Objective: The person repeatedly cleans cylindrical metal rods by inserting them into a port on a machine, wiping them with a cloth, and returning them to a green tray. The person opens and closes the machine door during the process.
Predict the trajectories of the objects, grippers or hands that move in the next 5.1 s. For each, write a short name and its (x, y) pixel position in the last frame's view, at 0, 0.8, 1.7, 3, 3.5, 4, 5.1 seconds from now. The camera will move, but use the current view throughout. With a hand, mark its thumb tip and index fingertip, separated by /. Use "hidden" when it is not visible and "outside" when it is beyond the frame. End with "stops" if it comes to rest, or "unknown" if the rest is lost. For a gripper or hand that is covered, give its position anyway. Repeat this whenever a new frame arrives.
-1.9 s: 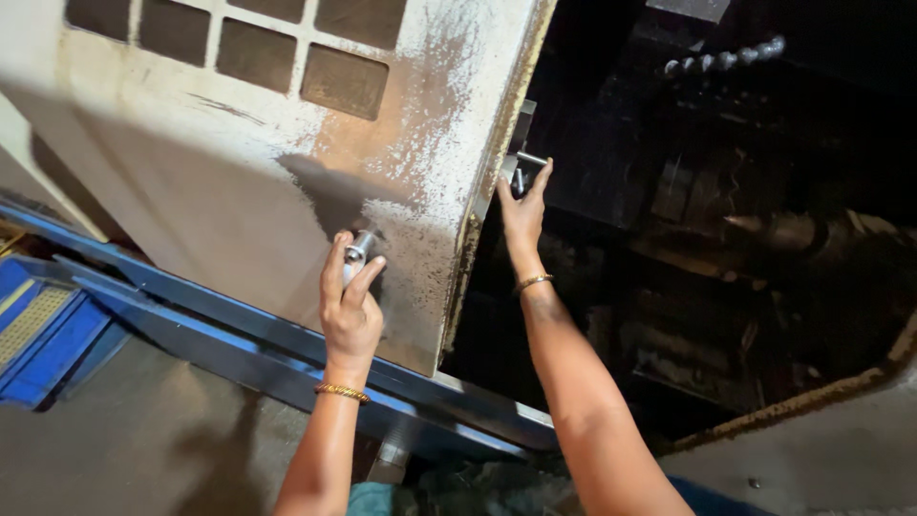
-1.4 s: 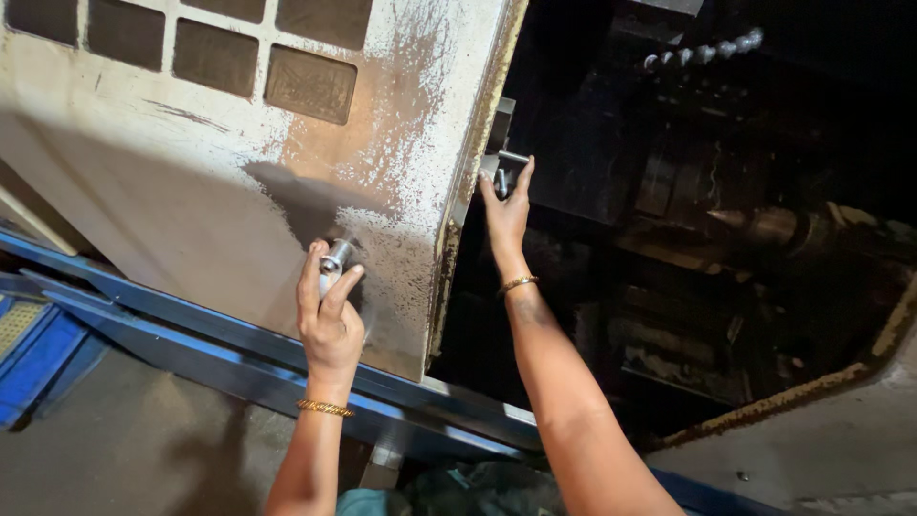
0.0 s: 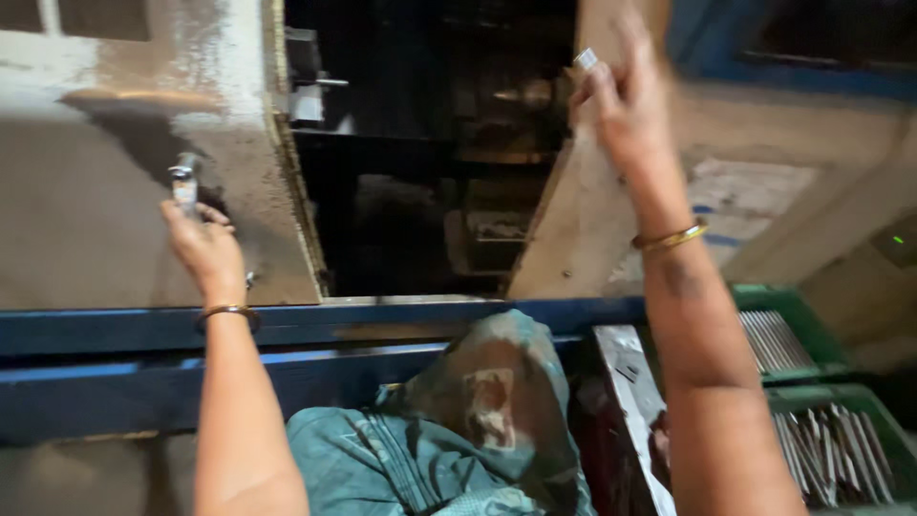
beige sliding machine door with handle: (64, 143) (224, 133) (351, 142) (359, 160) stops
steel rod: (589, 64) hidden hidden hidden (553, 321) hidden (614, 311)
small slotted metal gauge: (626, 373) (626, 373) (626, 373) (626, 373) (626, 373) hidden (585, 348)
left hand: (206, 214)/(193, 190) (370, 224)/(371, 214) (483, 248)/(475, 227) (551, 315)/(538, 310) (553, 303)/(548, 304) (602, 314)/(598, 317) (590, 302)/(606, 323)
right hand: (592, 67)/(618, 10) (811, 16)/(790, 37) (856, 355)/outside (533, 326)/(528, 311) (541, 329)/(536, 317) (617, 338)/(617, 328) (605, 324)/(617, 311)

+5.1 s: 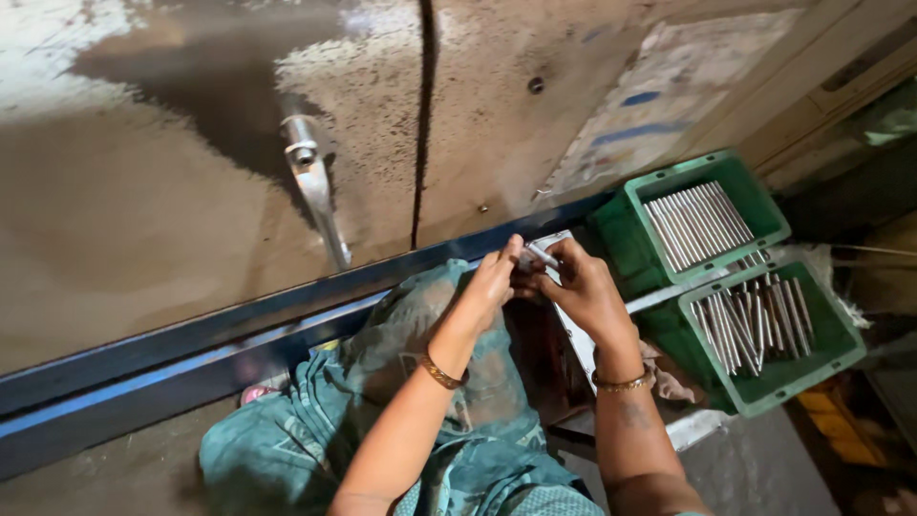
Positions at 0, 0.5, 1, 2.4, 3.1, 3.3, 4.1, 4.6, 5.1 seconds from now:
steel rod: (545, 258) (526, 266) (510, 271) (509, 261) (548, 259) (576, 237) (595, 284) (684, 196) (672, 229)
small slotted metal gauge: (520, 268) (502, 267) (505, 271) (504, 254) (512, 250) (541, 256) (580, 282) (586, 283) (589, 292)
left hand: (515, 241)/(537, 261) (483, 232)/(502, 251) (488, 232)/(507, 253) (485, 226)/(502, 247) (495, 223)/(511, 242) (524, 230)/(537, 240) (594, 278)/(594, 271) (607, 274)/(614, 271) (606, 273)/(615, 271)
right hand: (535, 277)/(548, 258) (534, 280)/(529, 266) (521, 283)/(519, 273) (515, 274)/(519, 260) (547, 269)/(548, 260) (564, 263)/(572, 246) (580, 284)/(588, 271) (682, 201)/(686, 189) (670, 218)/(672, 211)

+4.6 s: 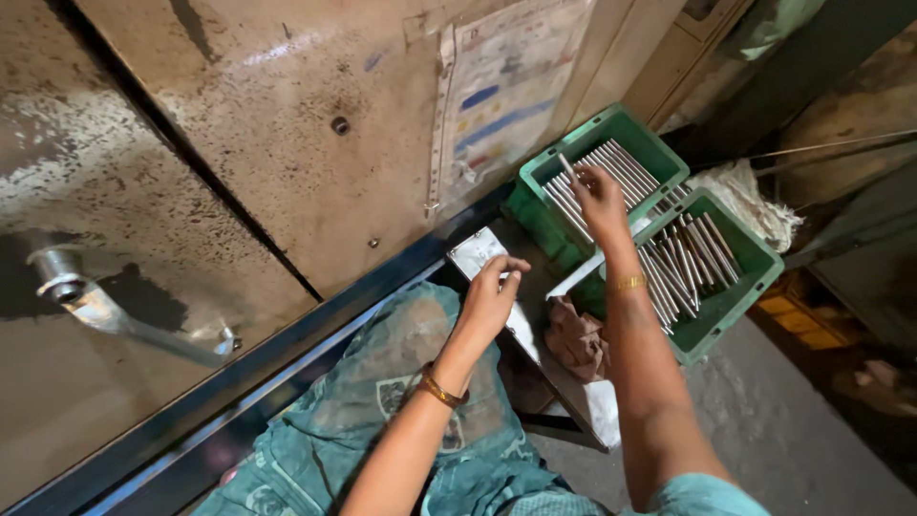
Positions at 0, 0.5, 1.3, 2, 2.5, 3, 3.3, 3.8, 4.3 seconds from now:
steel rod: (570, 172) (573, 204) hidden hidden hidden hidden hidden hidden hidden
small slotted metal gauge: (506, 282) (511, 290) (503, 305) stops
pinkish-brown cloth rag: (577, 338) (577, 338) (590, 363) (549, 341) (523, 291) (507, 312) (554, 305) (566, 308) (531, 306)
left hand: (515, 272)/(522, 267) (513, 273)/(522, 268) (488, 308)/(491, 299) (461, 317)/(464, 308) (478, 296)/(465, 273) (513, 287)/(523, 276) (551, 286)/(561, 286) (560, 306)/(560, 306) (461, 284)/(514, 268)
right hand: (569, 177)/(571, 164) (568, 194)/(568, 186) (527, 359)/(556, 326) (534, 309)/(552, 282) (545, 256)/(534, 241) (533, 276)/(498, 252) (549, 297)/(553, 254) (723, 276)/(728, 269) (714, 275)/(719, 274)

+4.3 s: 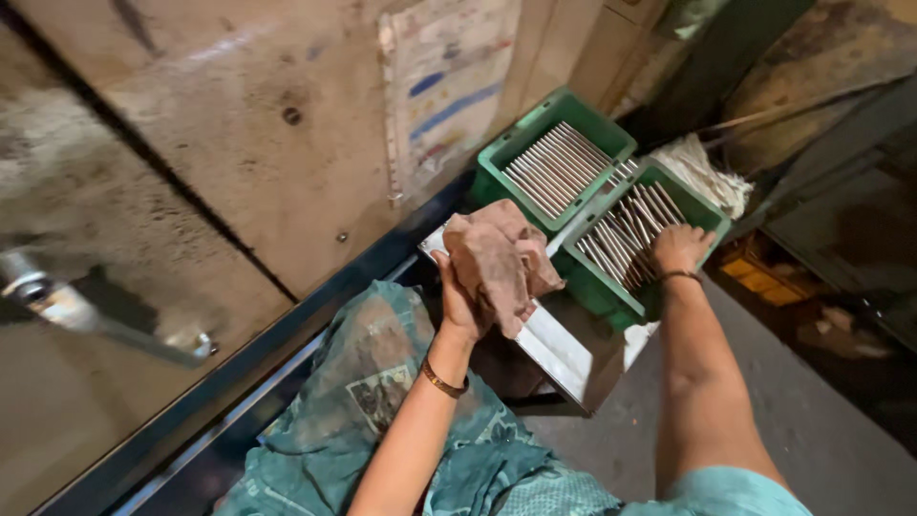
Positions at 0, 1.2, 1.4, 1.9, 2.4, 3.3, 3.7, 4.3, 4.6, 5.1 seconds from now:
steel rod: hidden (247, 488) (236, 469) (221, 390) (228, 388) (352, 302) (312, 354) (253, 349) (257, 368) (346, 347)
pinkish-brown cloth rag: (499, 261) outside outside (189, 511) outside outside outside outside (264, 499) (311, 396)
left hand: (435, 255)/(483, 237) outside/(122, 473) outside (234, 410)/(248, 393) (272, 424)/(265, 413) (261, 428)/(213, 399) (304, 406)/(302, 400) (253, 413)/(252, 402) (250, 427)/(239, 423) (338, 387)/(320, 395)
right hand: (665, 227)/(670, 226) (259, 494)/(262, 482) (298, 458)/(301, 465) (278, 436)/(268, 429) (269, 401)/(245, 383) (408, 226)/(363, 219) (345, 287)/(288, 298) (303, 462)/(247, 367) (338, 342)/(313, 328) (349, 369)/(315, 364)

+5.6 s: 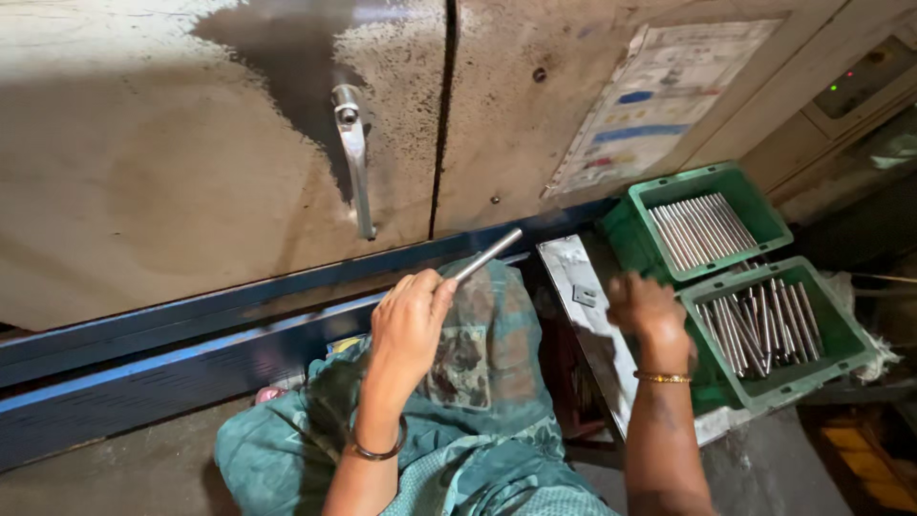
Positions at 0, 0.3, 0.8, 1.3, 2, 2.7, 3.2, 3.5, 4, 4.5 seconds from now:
steel rod: (481, 259) (478, 253) (419, 278) (414, 232) (369, 218) (334, 183) (341, 175) (367, 186) (395, 170) (488, 91)
pinkish-brown cloth rag: (638, 308) (612, 351) (587, 374) stops
left hand: (452, 284)/(439, 296) (440, 275)/(434, 295) (413, 295)/(408, 302) (395, 304)/(394, 277) (365, 303)/(361, 287) (334, 267)/(335, 257) (337, 257)/(340, 249) (294, 255)/(310, 241) (337, 241)/(361, 237) (385, 214)/(374, 223)
right hand: (609, 303)/(624, 283) (595, 312)/(611, 271) (442, 273)/(429, 252) (440, 202)/(418, 210) (364, 195)/(357, 114) (326, 162)/(318, 70) (335, 156)/(319, 88) (337, 198)/(314, 191) (378, 151)/(365, 204) (470, 85)/(458, 47)

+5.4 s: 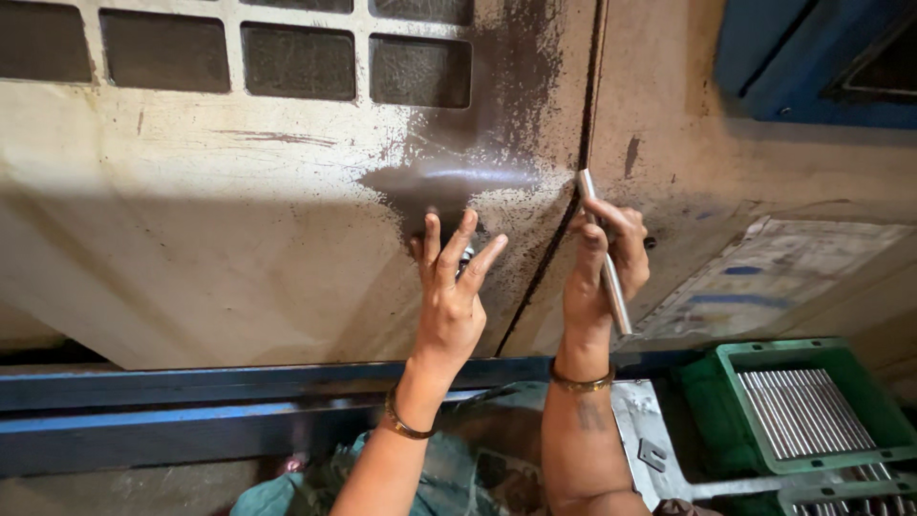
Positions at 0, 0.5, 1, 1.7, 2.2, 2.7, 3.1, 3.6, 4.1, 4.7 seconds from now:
steel rod: (605, 254) (602, 267) (581, 265) (649, 258) (619, 248) stops
left hand: (463, 273)/(505, 239) (462, 281)/(501, 241) (457, 285)/(496, 245) (462, 280)/(490, 237) (461, 277)/(490, 239) (461, 279)/(489, 239) (464, 277)/(494, 244) (463, 276)/(498, 250) (473, 274)/(502, 259) (499, 282)/(496, 280)
right hand: (588, 223)/(593, 201) (619, 244)/(559, 249) (593, 238)/(539, 248) (639, 246)/(657, 203) (604, 235)/(616, 198) (597, 237)/(606, 205) (603, 238)/(608, 205) stops

